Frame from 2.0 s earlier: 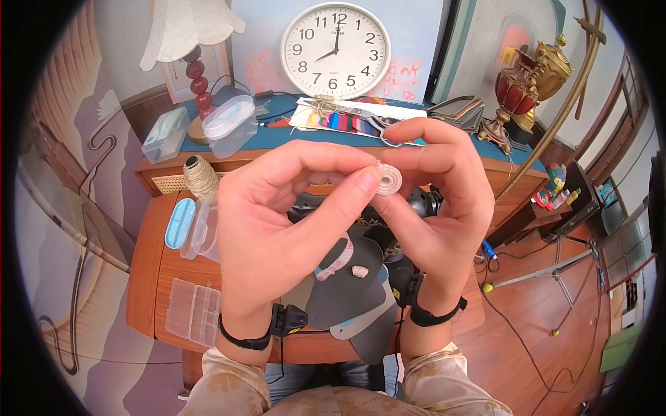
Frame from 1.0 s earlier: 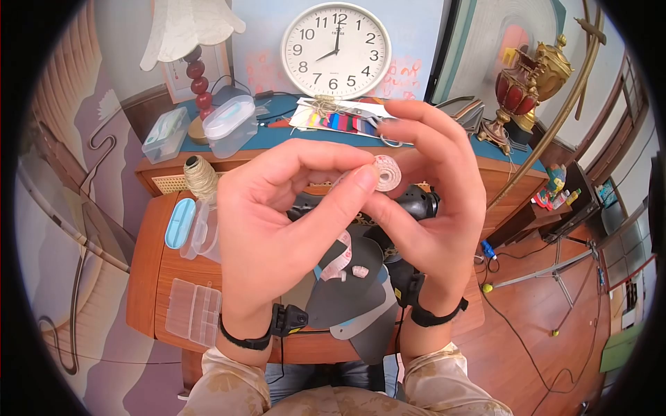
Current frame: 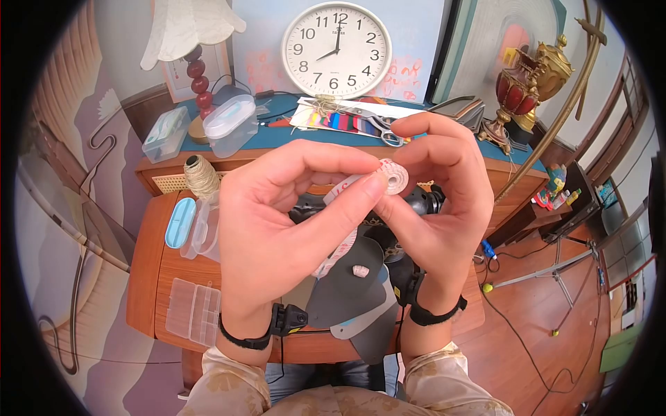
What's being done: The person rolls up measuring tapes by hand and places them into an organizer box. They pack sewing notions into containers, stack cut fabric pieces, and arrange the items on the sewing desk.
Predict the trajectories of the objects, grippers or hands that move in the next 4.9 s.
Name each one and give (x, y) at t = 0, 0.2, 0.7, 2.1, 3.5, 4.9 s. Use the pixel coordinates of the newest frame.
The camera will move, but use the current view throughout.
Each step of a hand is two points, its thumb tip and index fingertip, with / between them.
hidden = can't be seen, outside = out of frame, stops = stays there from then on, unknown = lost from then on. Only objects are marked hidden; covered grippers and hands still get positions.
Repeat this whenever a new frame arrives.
white measuring tape with red markings: (392, 178) (382, 174) (385, 174) (382, 171) (379, 168) (385, 174)
left hand: (366, 181)/(370, 160) (353, 175)/(357, 151) (357, 174)/(361, 152) (358, 176)/(359, 149) (356, 173)/(357, 146) (355, 176)/(360, 152)
right hand: (374, 184)/(402, 151) (371, 190)/(392, 137) (372, 195)/(384, 143) (375, 189)/(393, 138) (369, 186)/(392, 136) (371, 191)/(385, 137)

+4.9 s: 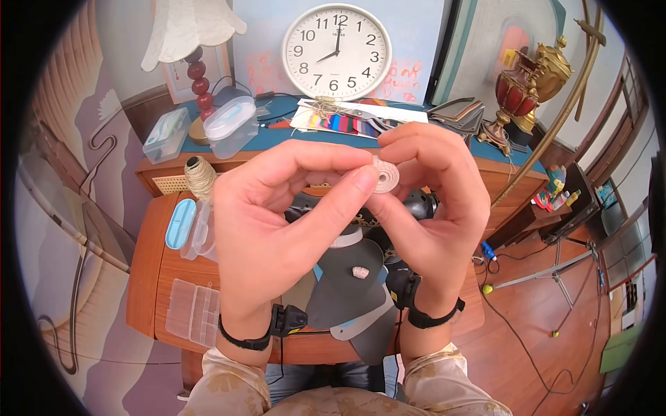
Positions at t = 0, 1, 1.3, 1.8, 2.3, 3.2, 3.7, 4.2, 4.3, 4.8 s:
right hand: (371, 192)/(385, 139) (367, 192)/(376, 140) (367, 189)/(377, 147) (371, 188)/(395, 123) (370, 190)/(388, 141) (368, 193)/(385, 141) (375, 190)/(383, 156) (373, 192)/(390, 145) (373, 191)/(390, 136) (367, 195)/(384, 138)

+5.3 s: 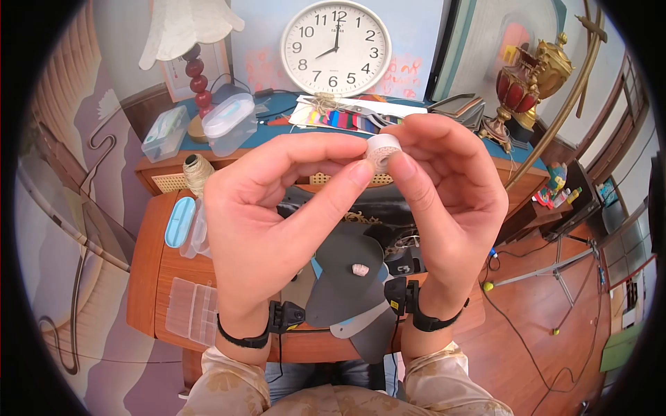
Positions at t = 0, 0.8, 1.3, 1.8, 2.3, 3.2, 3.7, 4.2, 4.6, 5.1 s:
left hand: (352, 174)/(353, 139) (352, 179)/(346, 145) (349, 172)/(348, 139) (355, 174)/(353, 147) (359, 178)/(353, 138) (366, 187)/(363, 148) (369, 193)/(371, 158) (360, 173)/(356, 136) (363, 185)/(362, 151) (359, 170)/(353, 132)
right hand: (394, 167)/(412, 115) (389, 173)/(407, 130) (389, 177)/(398, 132) (384, 174)/(397, 124) (395, 166)/(418, 110) (399, 168)/(425, 102) (404, 168)/(428, 106) (404, 171)/(427, 104) (397, 177)/(423, 113) (409, 166)/(427, 105)

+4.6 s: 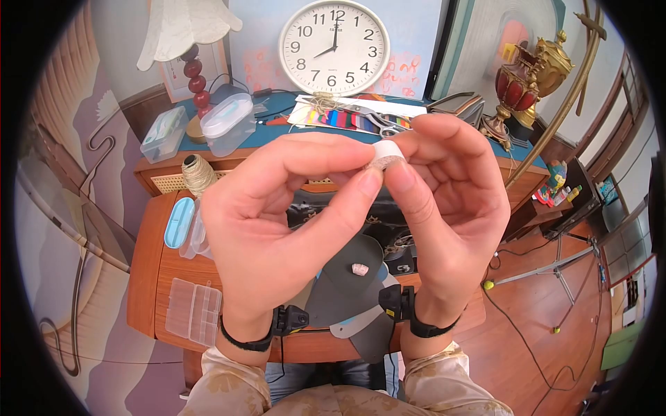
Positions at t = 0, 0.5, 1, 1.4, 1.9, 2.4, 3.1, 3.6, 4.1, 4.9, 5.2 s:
white measuring tape with red markings: (387, 155) (384, 147) (385, 148) (381, 152) (383, 160) (386, 167) (370, 168) (349, 172) (310, 235) (401, 304) (412, 309)
left hand: (359, 185)/(358, 151) (354, 170)/(348, 131) (339, 152)/(347, 124) (352, 162)/(356, 119) (349, 157)/(352, 131) (352, 162)/(356, 141) (374, 186)/(351, 139) (362, 186)/(322, 139) (333, 184)/(307, 146) (230, 249)/(209, 220) (251, 265)/(233, 236)
right hand: (394, 176)/(420, 111) (406, 165)/(424, 103) (403, 163)/(410, 120) (401, 165)/(404, 125) (380, 195)/(393, 133) (368, 194)/(389, 141) (361, 197)/(388, 147) (353, 203)/(374, 159) (331, 201)/(330, 159) (413, 303)/(406, 293) (420, 309)/(414, 297)

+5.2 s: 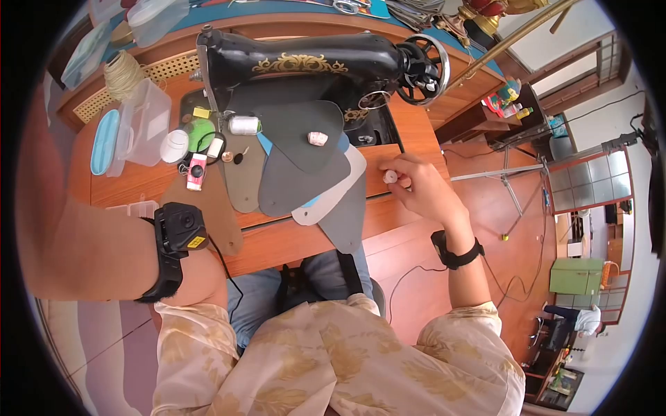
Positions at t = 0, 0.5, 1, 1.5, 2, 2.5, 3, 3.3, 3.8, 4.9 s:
white measuring tape with red markings: (317, 138) (317, 138) (314, 110) outside outside outside (361, 1) outside outside outside
left hand: (192, 55)/(173, 10) (142, 23)/outside unknown
right hand: (395, 183)/(386, 168) (341, 149)/(332, 125) (321, 114)/(310, 96) outside outside outside outside outside outside outside

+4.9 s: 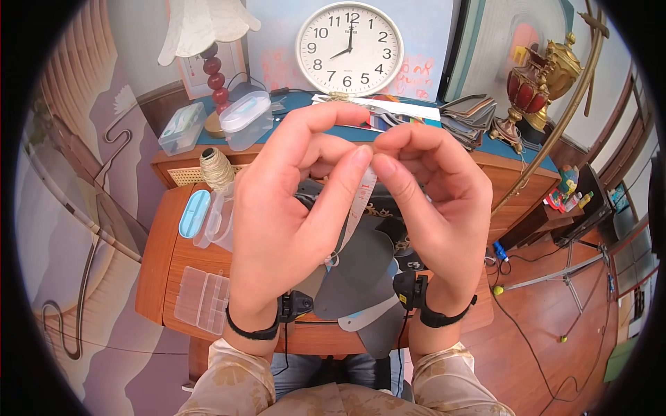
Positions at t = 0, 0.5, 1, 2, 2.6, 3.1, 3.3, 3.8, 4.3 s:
white measuring tape with red markings: (359, 204) (364, 203) (372, 203) (370, 203) (367, 206) (373, 206) (374, 207) (368, 206) (375, 207)
left hand: (357, 156)/(353, 115) (364, 163)/(361, 125) (363, 161)/(363, 148) (365, 165)/(366, 145) (366, 169)/(364, 147) (368, 176)/(367, 151) (371, 174)/(369, 144) (367, 173)/(363, 127) (367, 165)/(364, 125)
right hand: (384, 163)/(386, 145) (389, 162)/(393, 140) (391, 163)/(389, 144) (392, 164)/(393, 142) (391, 172)/(394, 151) (394, 176)/(401, 140) (395, 173)/(406, 134) (395, 175)/(405, 134) (396, 178)/(413, 132)

